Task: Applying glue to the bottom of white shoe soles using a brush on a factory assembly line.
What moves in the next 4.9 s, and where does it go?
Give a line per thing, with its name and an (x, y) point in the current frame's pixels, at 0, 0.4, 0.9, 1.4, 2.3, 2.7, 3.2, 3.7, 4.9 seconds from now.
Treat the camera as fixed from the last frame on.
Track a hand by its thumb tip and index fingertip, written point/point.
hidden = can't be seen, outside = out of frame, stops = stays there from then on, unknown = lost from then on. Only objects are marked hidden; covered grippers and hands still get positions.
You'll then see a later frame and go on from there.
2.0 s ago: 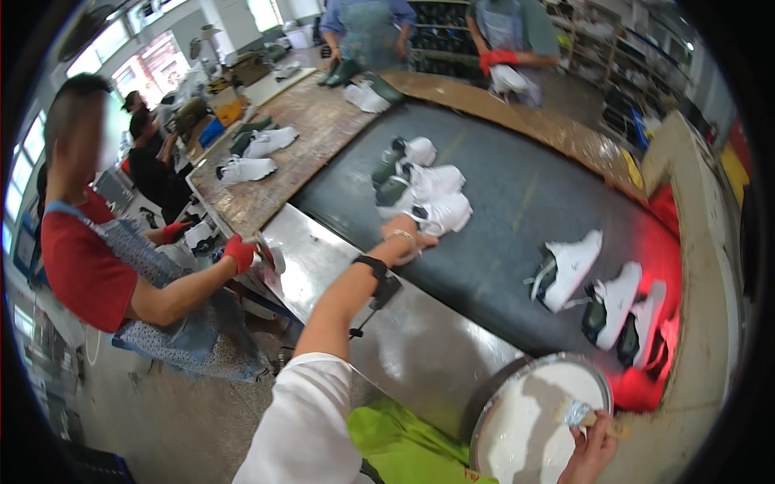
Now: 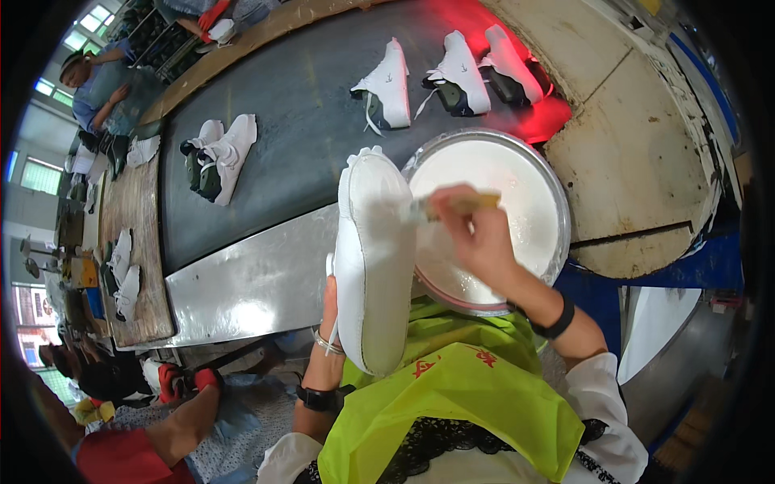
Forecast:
wooden-handled glue brush: (446, 206) (418, 145) (421, 165) (422, 190) (440, 193) (414, 247) (411, 214) (418, 217) (505, 149)
white and green sneaker: (374, 260) (374, 262) (369, 259) (365, 262) (329, 274) (302, 284) (289, 299) (303, 196) (250, 132)
left hand: (332, 262)/(366, 254) (333, 265)/(360, 255) (335, 269)/(352, 262) (336, 275)/(345, 268) (285, 355)/(315, 334) (293, 338)/(320, 316) (286, 322)/(310, 301) (279, 201)/(311, 191) (264, 142)/(244, 140)
right hand: (441, 205)/(437, 197) (411, 156)/(407, 153) (416, 167)/(412, 168) (412, 186)/(420, 194) (448, 173)/(429, 188) (421, 227)/(401, 230) (420, 205)/(400, 203) (413, 229)/(408, 224) (507, 142)/(496, 143)

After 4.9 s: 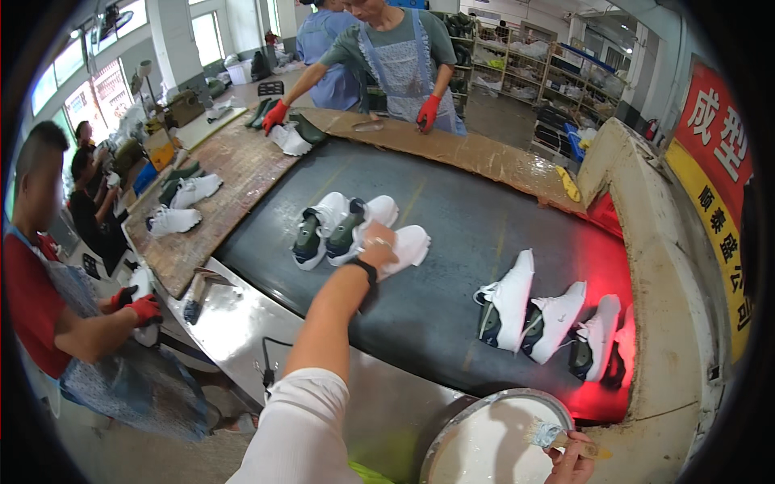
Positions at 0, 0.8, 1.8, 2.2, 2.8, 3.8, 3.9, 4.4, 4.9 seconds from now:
wooden-handled glue brush: (569, 443) (559, 443) (523, 393) (549, 424) (541, 442) (519, 433) (488, 480) (521, 443) (558, 418)
white and green sneaker: (397, 250) (402, 258) (433, 403) stops
white and green sneaker: (357, 227) (357, 227) (382, 428) (370, 410) (380, 423) (407, 426) (408, 424) (413, 423) (413, 429)
left hand: (394, 261)/(380, 242) (404, 265)/(379, 244) (350, 435)/(375, 440) (351, 424)/(371, 427) (362, 429)/(381, 431) (382, 422)/(403, 432) (379, 420)/(397, 431) (384, 430)/(385, 426) (384, 437)/(384, 430)
right hand: (575, 441)/(566, 434) (568, 443)/(560, 435) (527, 391)/(519, 386) (551, 422)/(548, 414) (544, 440)/(543, 435) (504, 444)/(507, 436) (481, 469)/(484, 462) (521, 442)/(515, 443) (559, 417)/(550, 422)

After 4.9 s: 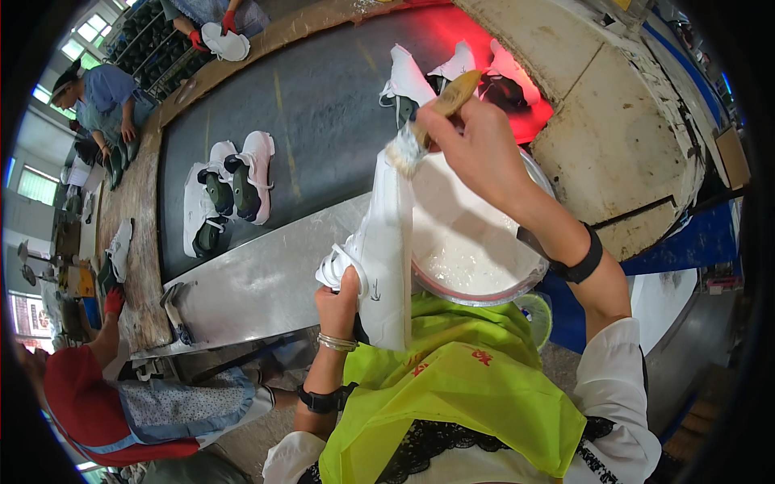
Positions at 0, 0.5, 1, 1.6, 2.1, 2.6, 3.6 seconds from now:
wooden-handled glue brush: (432, 119) (436, 132) (429, 194) (435, 189) (386, 142) (397, 218) (460, 169)
white and green sneaker: (383, 252) (383, 254) (344, 261) (331, 271) (336, 279) (331, 221) (269, 168)
left hand: (351, 270)/(352, 268) (348, 273)/(353, 277) (319, 287)/(339, 271) (315, 304)/(324, 277) (324, 330)/(320, 294) (295, 224)/(327, 214) (280, 169)/(254, 183)
right hand: (426, 115)/(434, 130) (429, 135)/(429, 140) (436, 169)/(419, 180) (430, 187)/(422, 197) (385, 150)/(383, 150) (392, 216)/(392, 206) (463, 168)/(458, 165)

